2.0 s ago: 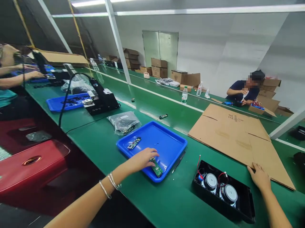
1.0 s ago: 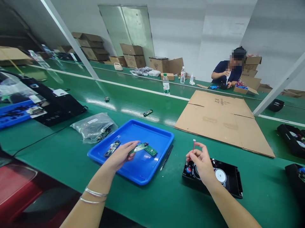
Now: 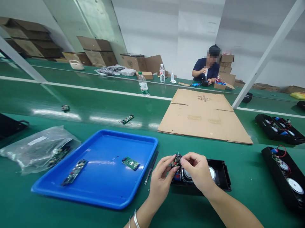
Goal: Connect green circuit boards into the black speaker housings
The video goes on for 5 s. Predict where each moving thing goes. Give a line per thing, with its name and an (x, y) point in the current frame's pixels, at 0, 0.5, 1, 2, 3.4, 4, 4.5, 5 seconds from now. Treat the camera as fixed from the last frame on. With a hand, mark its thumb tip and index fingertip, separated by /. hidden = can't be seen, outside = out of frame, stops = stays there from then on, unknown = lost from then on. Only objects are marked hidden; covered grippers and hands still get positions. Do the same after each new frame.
green circuit board: (176, 161) (178, 167) (164, 156) (174, 155) (173, 162) (159, 165) (186, 167) (185, 168)
left hand: (176, 167)/(176, 156) (178, 173)/(182, 171) (165, 157)/(171, 152) (171, 159)/(173, 152) (175, 170)/(174, 157) (165, 170)/(162, 159) (193, 174)/(190, 164) (191, 171)/(189, 163)
right hand: (180, 160)/(179, 164) (182, 160)/(185, 163) (183, 155)/(186, 145) (181, 156)/(179, 158) (179, 161)/(177, 166) (201, 153)/(198, 158) (197, 168)/(196, 170) (193, 170)/(194, 176)

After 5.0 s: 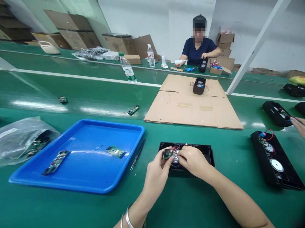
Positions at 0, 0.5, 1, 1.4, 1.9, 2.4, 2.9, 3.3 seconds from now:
left hand: (174, 156)/(174, 149) (176, 159)/(178, 157) (176, 158)/(178, 153) (175, 156)/(177, 151) (171, 156)/(171, 152) (173, 155)/(172, 153) (172, 154)/(169, 154) (175, 155)/(174, 156)
right hand: (178, 155)/(179, 161) (179, 156)/(180, 161) (178, 157)/(180, 161) (178, 155)/(176, 153) (188, 147)/(186, 148) (180, 157)/(181, 152) (180, 153)/(178, 157) (182, 152)/(184, 161)

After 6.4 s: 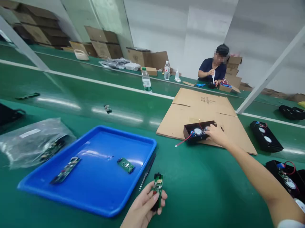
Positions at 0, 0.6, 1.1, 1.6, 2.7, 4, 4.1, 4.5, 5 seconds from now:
black speaker housing: (200, 132) (206, 180) stops
green circuit board: hidden (149, 196) (154, 194) (165, 192) (169, 195) (194, 180) (191, 179) (193, 181) (192, 183)
right hand: (206, 139)/(206, 138) (184, 197)/(184, 190) (177, 190)/(169, 191) (174, 194)/(172, 202) (175, 196)/(171, 207) (213, 180)/(210, 179) (211, 181)/(209, 181) (206, 181)/(200, 181) (206, 180)/(202, 183)

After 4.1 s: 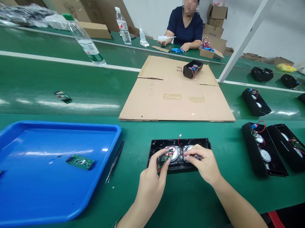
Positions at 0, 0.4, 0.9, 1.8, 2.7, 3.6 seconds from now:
left hand: (168, 160)/(167, 151) (171, 162)/(171, 156) (169, 163)/(169, 158) (170, 164)/(173, 160) (169, 162)/(169, 157) (172, 163)/(173, 158)
right hand: (186, 156)/(183, 156) (181, 157)/(175, 158) (180, 156)/(177, 160) (177, 159)/(175, 163) (180, 140)/(177, 139) (179, 159)/(178, 165)

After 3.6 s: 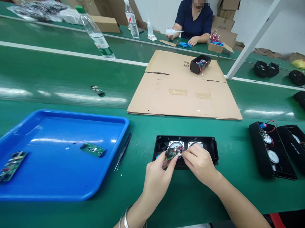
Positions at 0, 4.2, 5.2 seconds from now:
black speaker housing: (200, 64) (189, 145) (184, 156)
green circuit board: (98, 91) (111, 151) (85, 189)
left hand: (177, 157)/(178, 152) (110, 166)/(118, 146) (80, 195)/(103, 174)
right hand: (184, 153)/(182, 159) (186, 154)/(188, 161) (127, 190)/(134, 196)

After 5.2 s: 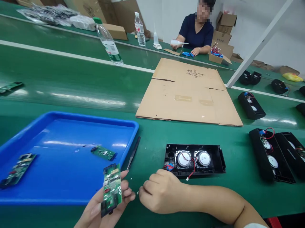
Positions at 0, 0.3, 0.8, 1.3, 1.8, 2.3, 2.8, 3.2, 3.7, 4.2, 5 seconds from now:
green circuit board: (112, 189) (134, 178) (145, 172) (150, 173) (150, 173) (153, 170) (151, 177) (180, 187) (180, 171) (183, 170) (182, 172)
left hand: (104, 195)/(119, 176) (144, 186)/(139, 169) (152, 172)/(152, 162) (154, 174)/(154, 157) (149, 176)/(153, 161) (146, 178)/(153, 163) (151, 179)/(150, 160) (186, 189)/(179, 181) (182, 175)/(178, 165) (184, 173)/(184, 166) (183, 175)/(187, 171)
right hand: (143, 192)/(148, 198) (162, 166)/(159, 173) (160, 168)/(158, 176) (159, 169)/(158, 180) (159, 172)/(159, 184) (159, 174)/(158, 186) (172, 187)/(176, 168) (194, 177)/(188, 174) (198, 164)/(193, 164) (193, 167)/(189, 172) (189, 165)/(189, 170)

